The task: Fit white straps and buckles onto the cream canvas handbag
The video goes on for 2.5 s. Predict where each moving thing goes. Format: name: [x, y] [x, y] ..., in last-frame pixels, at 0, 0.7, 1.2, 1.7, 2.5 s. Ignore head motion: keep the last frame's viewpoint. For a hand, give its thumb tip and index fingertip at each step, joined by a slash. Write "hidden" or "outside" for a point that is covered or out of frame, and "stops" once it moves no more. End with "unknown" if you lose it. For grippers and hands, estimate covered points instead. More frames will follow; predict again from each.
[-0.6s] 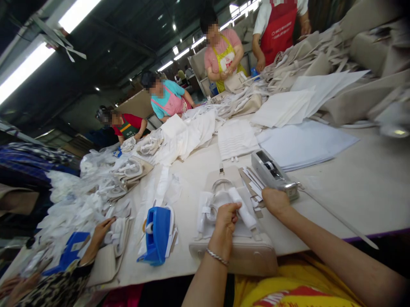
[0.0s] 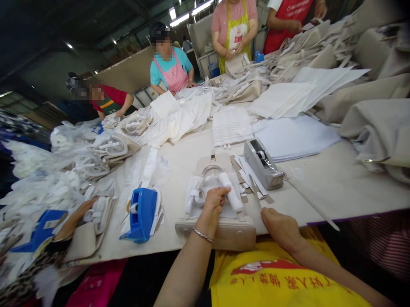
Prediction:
white paper strip: hidden [259, 193] [231, 201] [234, 201] [230, 185]
right hand: [270, 216]/[268, 218] [274, 198]/[273, 193] [239, 193]/[232, 195] [243, 199]/[247, 201] [248, 180]/[245, 181]

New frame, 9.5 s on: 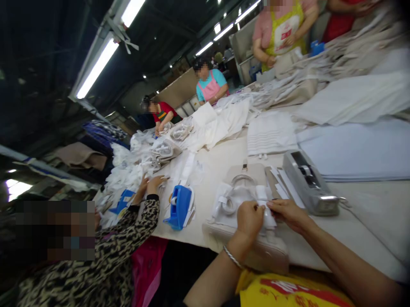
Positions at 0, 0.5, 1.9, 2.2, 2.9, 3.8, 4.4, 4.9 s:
left hand: [264, 208]/[264, 213] [269, 208]/[259, 209] [268, 200]/[259, 204] stops
right hand: [266, 205]/[268, 211] [267, 208]/[269, 209] [341, 204]/[340, 207] [336, 205]/[333, 206] [334, 206]/[335, 203] [330, 222]/[329, 219] [268, 204]/[276, 208] [267, 204]/[274, 206]

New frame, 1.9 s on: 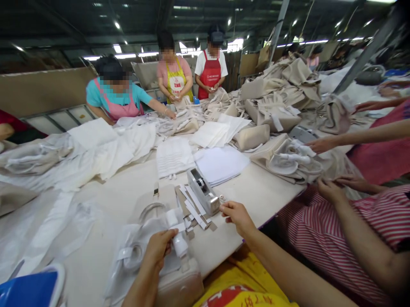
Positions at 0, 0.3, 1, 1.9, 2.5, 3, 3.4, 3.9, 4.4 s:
white paper strip: [179, 228] [179, 228] [180, 229] [179, 229] [177, 232] [175, 232] [174, 234] [173, 236] [172, 238]
left hand: [178, 228]/[171, 238] [178, 228]/[172, 238] [176, 233]/[171, 239] [177, 234]/[172, 240] [177, 235]/[172, 240] [175, 231]/[173, 237] [176, 232]/[171, 241] [173, 235]/[167, 244] [173, 235]/[169, 242]
right hand: [221, 207]/[222, 209] [220, 208]/[219, 208] [220, 208]/[220, 205] [220, 223]/[220, 220] [179, 233]/[187, 232] [178, 234]/[185, 232] [179, 233]/[183, 233] [179, 234]/[176, 230] [175, 232]/[175, 230]

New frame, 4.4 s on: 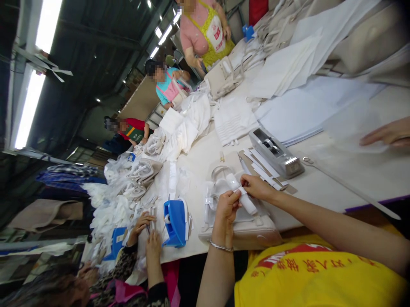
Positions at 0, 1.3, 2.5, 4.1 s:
left hand: [241, 190]/[239, 195] [220, 196]/[218, 190] [208, 213]/[212, 216] [260, 198]/[251, 192]
right hand: [243, 188]/[243, 186] [262, 190]/[261, 182] [261, 230]/[262, 210] [258, 194]/[248, 201]

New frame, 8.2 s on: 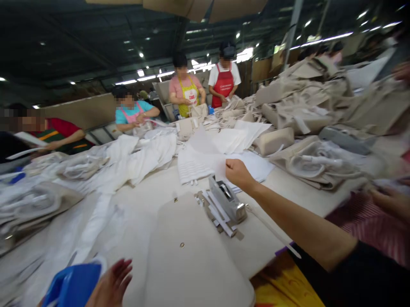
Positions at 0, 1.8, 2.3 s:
translucent tissue sheet: [208, 153] [184, 216] hidden
right hand: [227, 165]/[225, 173] [202, 219]/[200, 200] unknown

